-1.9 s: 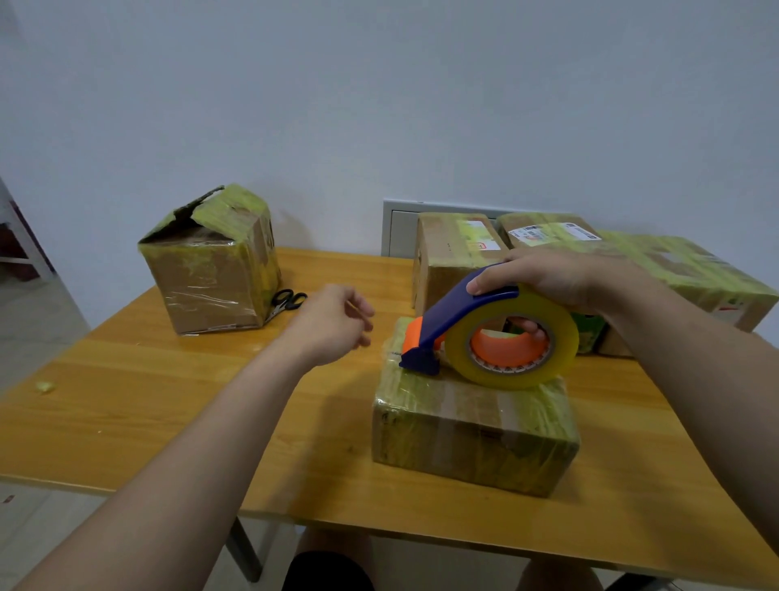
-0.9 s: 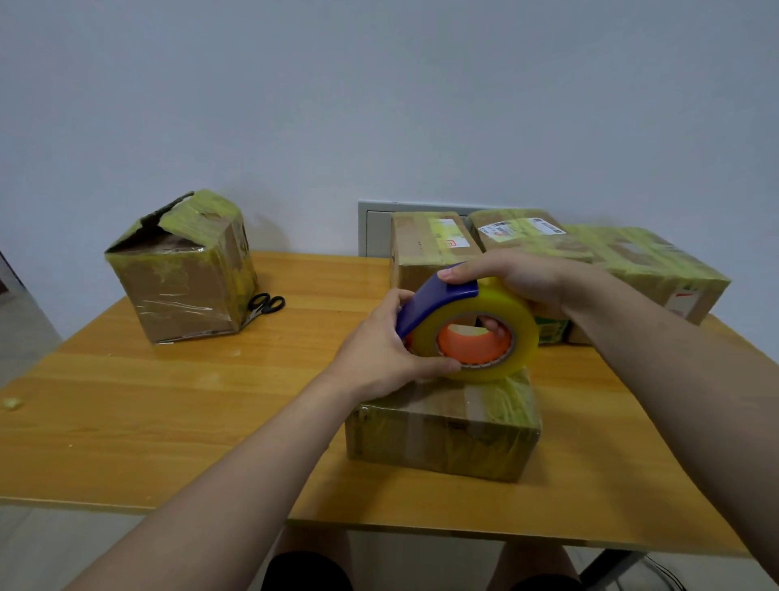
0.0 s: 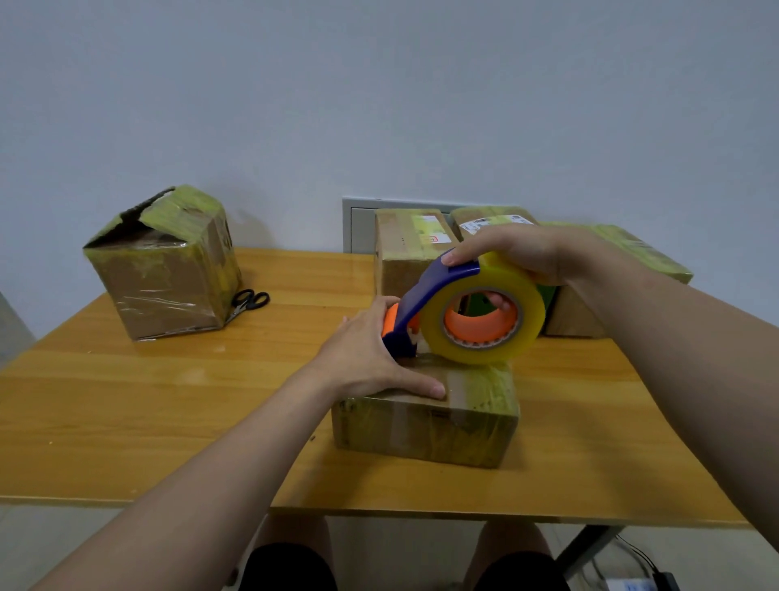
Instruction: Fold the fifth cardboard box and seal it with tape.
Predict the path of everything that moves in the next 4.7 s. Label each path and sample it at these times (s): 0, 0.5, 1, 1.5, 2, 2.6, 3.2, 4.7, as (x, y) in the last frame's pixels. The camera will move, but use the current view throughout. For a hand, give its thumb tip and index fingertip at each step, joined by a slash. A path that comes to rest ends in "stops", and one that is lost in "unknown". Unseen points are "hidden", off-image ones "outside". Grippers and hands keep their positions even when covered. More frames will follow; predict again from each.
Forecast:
blue and orange tape dispenser with yellow tape: (467, 310) (523, 326) (521, 326) (565, 342) (556, 345) (520, 344) (536, 347) (498, 281)
small flat taped cardboard box: (425, 400) (425, 397) (427, 393) (423, 395) (413, 391) (349, 387) stops
left hand: (446, 386)/(408, 305) (451, 380)/(413, 306) (488, 393)/(427, 305) (482, 397)/(428, 308) (523, 398)/(469, 313) (439, 384)/(420, 313) (466, 383)/(424, 314) (437, 322)/(420, 310)
right hand: (443, 266)/(442, 282) (504, 278)/(497, 295) (495, 283)/(489, 299) (548, 294)/(540, 319) (526, 299)/(540, 328) (511, 297)/(492, 318) (494, 322)/(515, 336) (496, 238)/(504, 286)

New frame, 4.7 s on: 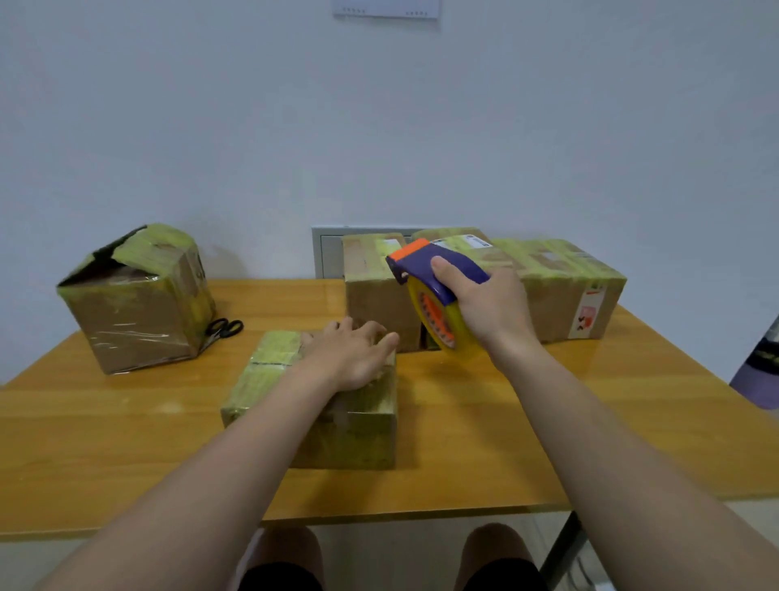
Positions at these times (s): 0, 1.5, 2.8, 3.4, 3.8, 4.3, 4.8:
blue and orange tape dispenser with yellow tape: (441, 292) (359, 297) (375, 306) (387, 313) (405, 315) (433, 306) (471, 328)
small flat taped cardboard box: (316, 400) (318, 395) (331, 403) (337, 399) (360, 408) (409, 398) (404, 391)
left hand: (396, 334)/(382, 326) (355, 410)/(320, 348) (286, 367)/(298, 339) (409, 400)/(341, 338) (410, 442)/(387, 352) (416, 420)/(428, 356) (368, 284)/(396, 310)
right hand: (433, 256)/(448, 297) (366, 284)/(359, 292) (383, 288)/(374, 298) (401, 301)/(388, 311) (441, 281)/(413, 306) (459, 266)/(445, 301) (496, 281)/(474, 306)

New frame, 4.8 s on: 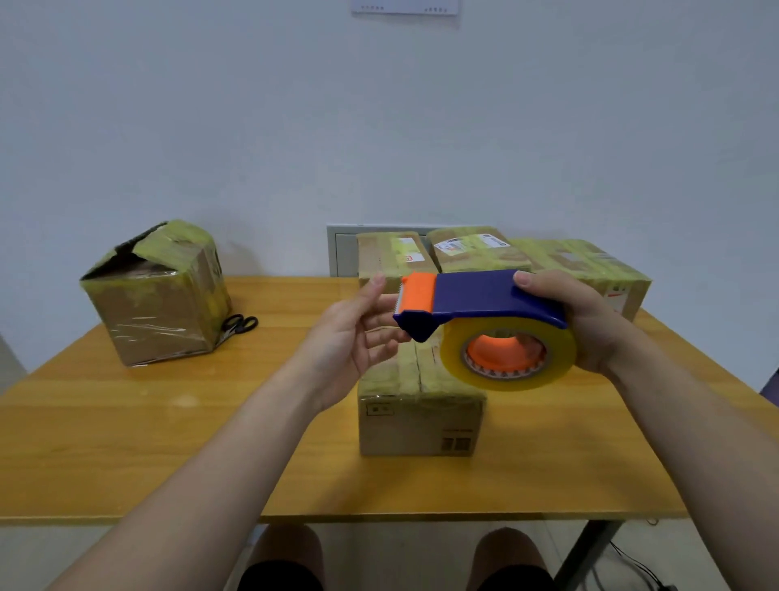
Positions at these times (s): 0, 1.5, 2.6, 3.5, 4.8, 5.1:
blue and orange tape dispenser with yellow tape: (489, 327) (474, 350) (501, 356) (501, 361) (582, 358) (585, 366)
left hand: (384, 280)/(411, 307) (388, 343)/(388, 331) (369, 373)/(362, 363) (446, 310)/(454, 322) (499, 372)/(465, 342) (500, 375)/(464, 342)
right hand: (516, 279)/(492, 304) (501, 313)/(469, 323) (466, 321)/(484, 337) (457, 319)/(482, 347) (518, 323)/(545, 340) (521, 328)/(549, 344)

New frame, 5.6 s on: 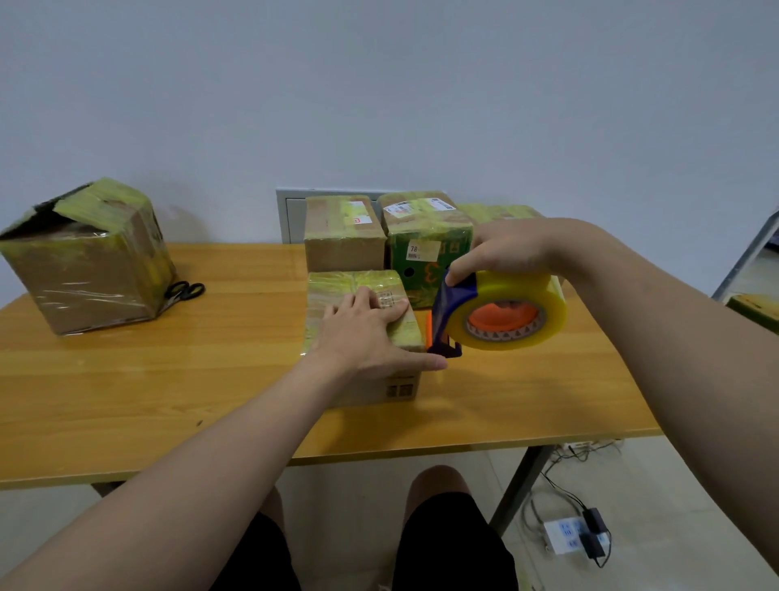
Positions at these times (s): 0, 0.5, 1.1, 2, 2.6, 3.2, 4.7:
blue and orange tape dispenser with yellow tape: (494, 312) (436, 267) (352, 250) (354, 260) stops
small flat taped cardboard box: (363, 340) (361, 342) (336, 353) (336, 351) (339, 356) (338, 357) (329, 340)
left hand: (445, 352)/(405, 297) (407, 328)/(399, 315) (355, 289)/(352, 333) (344, 323)/(334, 350) (269, 327)/(297, 311) (304, 320)/(321, 317) (389, 339)/(359, 348)
right hand: (432, 278)/(449, 283) (431, 224)/(438, 254) (368, 235)/(361, 256) (359, 240)/(355, 255) (361, 240)/(356, 251) stops

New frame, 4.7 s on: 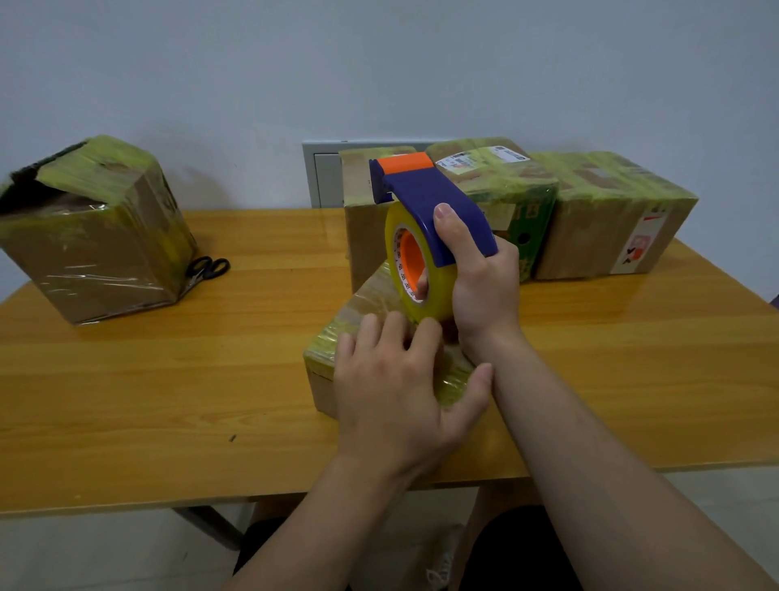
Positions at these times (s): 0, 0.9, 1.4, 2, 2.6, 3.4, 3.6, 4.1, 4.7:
blue and orange tape dispenser with yellow tape: (428, 236) (434, 232) (453, 235) (472, 230) (517, 274) (510, 273) (513, 273) stops
small flat taped cardboard box: (392, 351) (391, 348) (359, 351) (403, 382) (436, 365) stops
left hand: (476, 350)/(427, 355) (480, 389)/(433, 348) (305, 366)/(335, 325) (431, 436)/(422, 388) (361, 240)/(384, 255) (371, 258)/(408, 262) (388, 268)/(427, 276) (385, 253)/(427, 265) (410, 272)/(423, 276)
right hand: (440, 210)/(428, 221) (454, 205)/(430, 223) (479, 192)/(458, 223) (500, 177)/(480, 216) (556, 214)/(526, 271) (575, 210)/(505, 250) (585, 212)/(508, 245) (573, 206)/(510, 264) (577, 211)/(499, 255)

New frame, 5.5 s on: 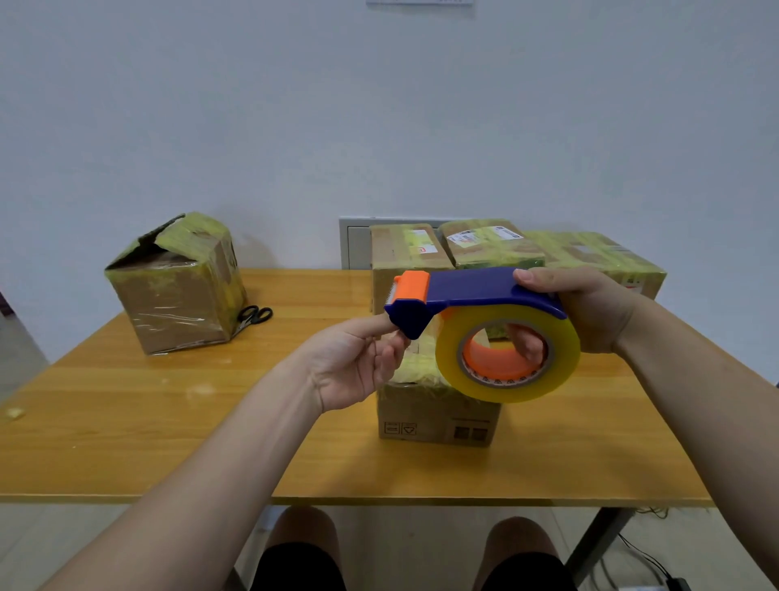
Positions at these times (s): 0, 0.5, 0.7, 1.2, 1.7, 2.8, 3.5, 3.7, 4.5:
blue and orange tape dispenser with yellow tape: (489, 331) (488, 333) (487, 334) (500, 345) (533, 354) (508, 350) (548, 351) (570, 358) (602, 354)
small flat taped cardboard box: (437, 381) (437, 381) (437, 381) (437, 381) (437, 381) (437, 381) (446, 369) (447, 371) (457, 373)
left hand: (410, 322)/(420, 331) (414, 322)/(434, 341) (412, 328)/(429, 330) (397, 336)/(407, 336) (393, 362)/(389, 368) (414, 312)/(411, 310) (478, 335)/(484, 312) (493, 345)/(488, 336) (514, 350)/(503, 338)
right hand: (514, 280)/(487, 320) (505, 282)/(473, 322) (502, 283)/(472, 323) (518, 291)/(508, 337) (515, 312)/(515, 347) (466, 307)/(481, 336) (520, 304)/(532, 342) (539, 329)/(557, 355) (561, 319)/(568, 344)

